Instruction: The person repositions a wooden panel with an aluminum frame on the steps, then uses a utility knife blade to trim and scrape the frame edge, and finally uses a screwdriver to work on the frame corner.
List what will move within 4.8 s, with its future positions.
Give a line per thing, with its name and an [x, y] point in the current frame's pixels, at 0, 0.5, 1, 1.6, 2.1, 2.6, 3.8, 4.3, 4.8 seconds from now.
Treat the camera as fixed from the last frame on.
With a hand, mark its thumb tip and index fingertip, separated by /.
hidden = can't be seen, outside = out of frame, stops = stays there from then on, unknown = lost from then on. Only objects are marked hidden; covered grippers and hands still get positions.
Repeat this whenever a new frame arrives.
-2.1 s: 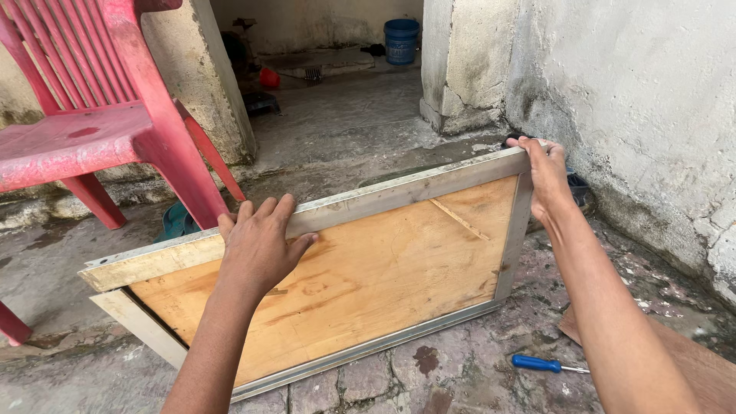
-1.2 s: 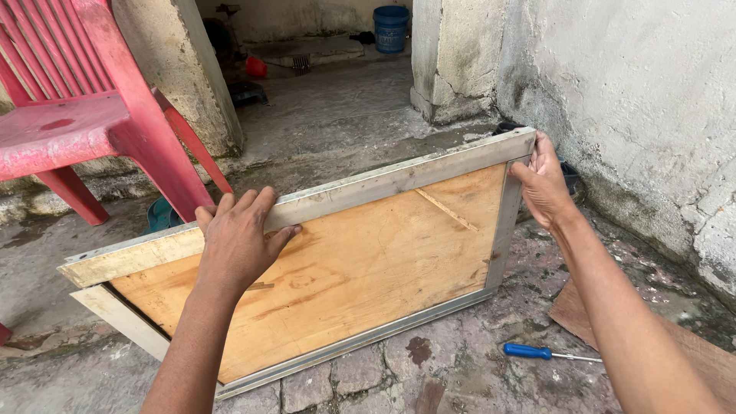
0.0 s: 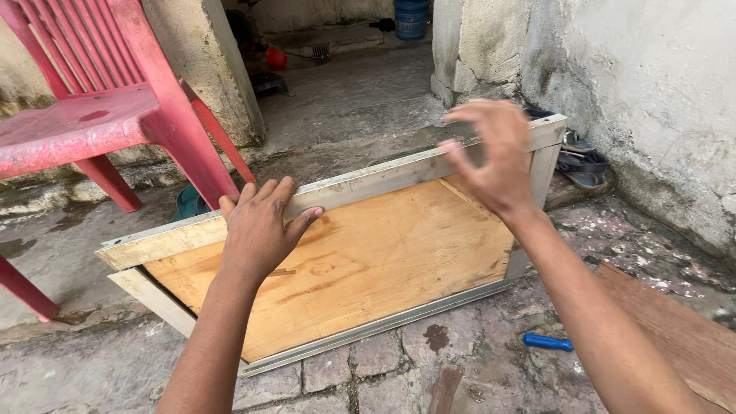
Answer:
aluminum-framed plywood panel: [351, 255] [353, 249] [352, 240] [375, 245] [365, 243] [350, 255] [334, 256] [334, 257] [347, 257]
left hand: [322, 211]/[293, 196] [323, 208]/[294, 189] [319, 205]/[292, 181] [218, 247]/[184, 205] [187, 251]/[159, 215] [182, 259]/[153, 214] [153, 272]/[149, 253] [155, 272]/[153, 254] [198, 285]/[133, 265]
right hand: [448, 147]/[453, 123] [391, 181]/[423, 159] [287, 150]/[310, 156] [306, 160]/[338, 185] [252, 189]/[283, 188] [205, 265]/[214, 221] [192, 263]/[203, 220] stops

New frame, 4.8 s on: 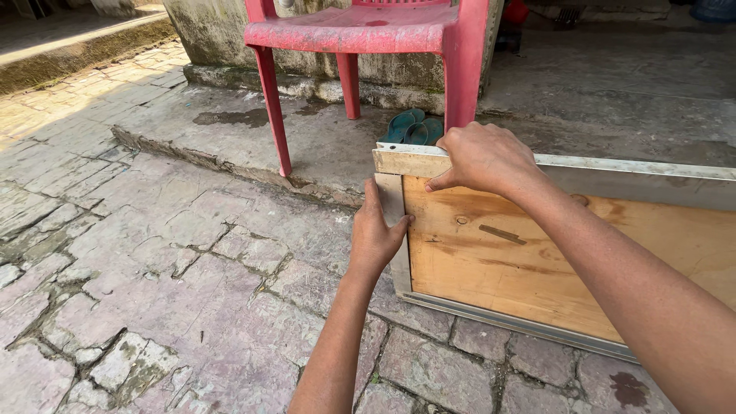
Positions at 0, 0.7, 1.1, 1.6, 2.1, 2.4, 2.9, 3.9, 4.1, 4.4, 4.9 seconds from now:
left hand: [411, 217]/[373, 175] [412, 267]/[376, 238] [410, 289]/[383, 259] [417, 281]/[385, 250] [390, 192]/[370, 186] [390, 192]/[385, 183] [392, 191]/[399, 190] [394, 192]/[399, 189] [395, 191]/[399, 188] [395, 194]/[397, 184] [384, 177]/[383, 155]

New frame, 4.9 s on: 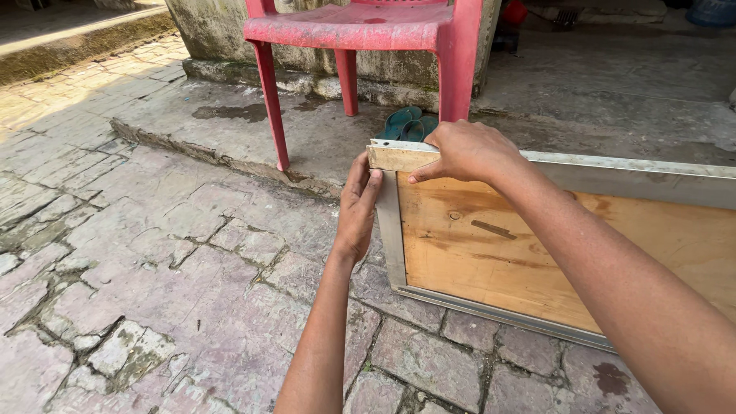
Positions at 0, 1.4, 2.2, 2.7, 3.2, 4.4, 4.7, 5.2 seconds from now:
aluminum-framed plywood panel: [580, 255] [564, 249] [533, 253] [486, 253] [473, 253] [497, 249] [530, 244] [542, 245]
small dark screw: [199, 324] [199, 324] [199, 324] [199, 324] hidden hidden hidden [361, 134]
left hand: [378, 169]/[377, 147] [374, 167]/[385, 154] [313, 216]/[314, 206] [213, 338]/[208, 333] [202, 331]/[200, 324] [236, 279]/[230, 263] [307, 169]/[308, 153] [371, 139]/[359, 130]
right hand: [410, 191]/[429, 160] [381, 189]/[406, 143] [387, 190]/[414, 155] [384, 192]/[412, 150] [384, 194]/[408, 144] [384, 190]/[412, 150] stops

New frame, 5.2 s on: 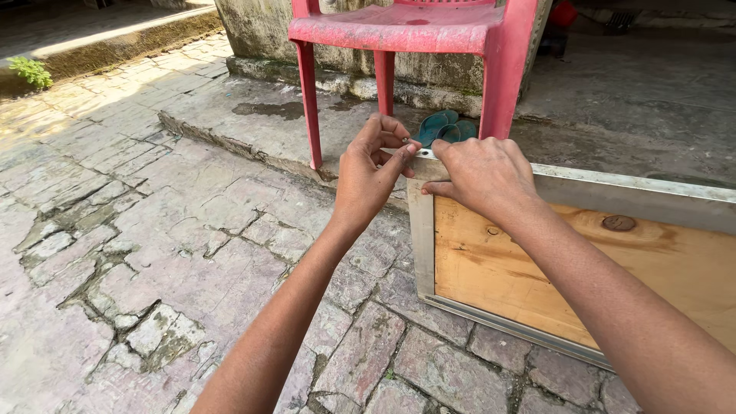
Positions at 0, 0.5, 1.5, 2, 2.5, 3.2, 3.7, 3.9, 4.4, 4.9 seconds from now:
aluminum-framed plywood panel: [587, 265] [578, 245] [613, 186] [559, 162] [580, 190] [579, 192] [580, 190] [578, 189] [583, 193] [577, 186]
small dark screw: [407, 141] hidden hidden [382, 47] hidden hidden [383, 114] [386, 111] [380, 95] hidden
left hand: [414, 145]/[403, 135] [411, 124]/[404, 107] [417, 111]/[408, 103] [403, 125]/[400, 114] [395, 128]/[390, 119] [374, 191]/[405, 167] [397, 179]/[394, 173] [396, 177]/[397, 169] [390, 164]/[391, 157] [397, 140]/[404, 131]
right hand: [425, 194]/[447, 158] [424, 190]/[449, 158] [419, 180]/[443, 143] [426, 199]/[449, 171] [438, 228]/[455, 194] [440, 230]/[459, 202] [439, 230]/[459, 203] [439, 229]/[460, 203] [440, 232]/[462, 205] [434, 225]/[451, 194]

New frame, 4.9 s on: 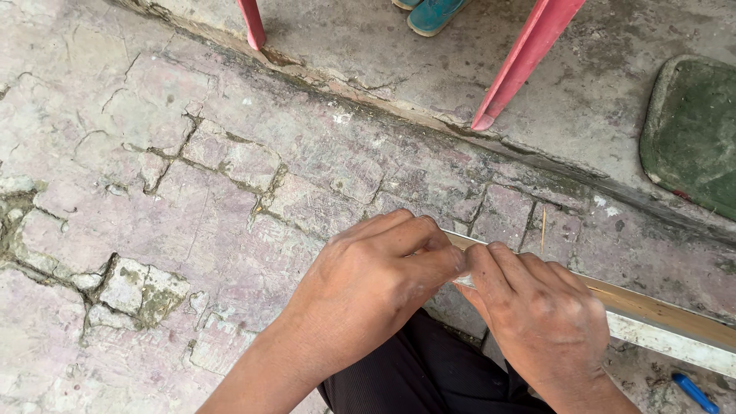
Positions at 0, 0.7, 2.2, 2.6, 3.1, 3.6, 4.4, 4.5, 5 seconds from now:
left hand: [442, 282]/[453, 268] [442, 286]/[457, 278] [486, 280]/[488, 286] [461, 278]/[468, 272] [434, 271]/[450, 243] [413, 295]/[429, 255] [423, 294]/[437, 260] stops
right hand: [460, 286]/[482, 251] [465, 286]/[488, 265] [505, 276]/[508, 291] [480, 283]/[493, 271] [462, 283]/[484, 246] stops

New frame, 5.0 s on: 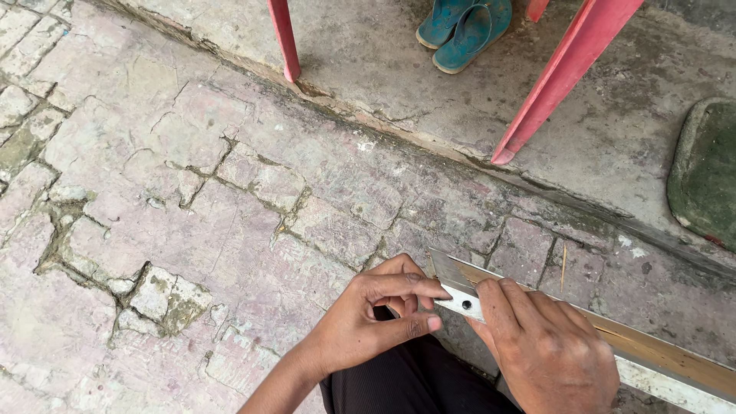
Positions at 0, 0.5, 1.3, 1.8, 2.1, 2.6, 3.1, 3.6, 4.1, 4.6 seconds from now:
aluminum-framed plywood panel: [650, 363] [651, 369] [673, 391] [672, 385] [668, 383] [658, 377] [657, 374] [651, 373] [643, 360] [642, 355]
left hand: [437, 328]/[447, 298] [437, 321]/[447, 294] [439, 319]/[448, 295] [431, 314]/[447, 290] [436, 314]/[450, 288] [438, 312]/[449, 286] [434, 305]/[442, 285] [422, 289]/[431, 277] [427, 314]/[450, 302] [421, 299]/[429, 284]
right hand: [473, 323]/[493, 282] [471, 319]/[494, 288] [460, 315]/[495, 296] [463, 315]/[493, 288] [463, 315]/[495, 292] [461, 311]/[491, 286] [464, 309]/[491, 282] [466, 318]/[491, 286] [473, 320]/[493, 291] [477, 319]/[496, 283]

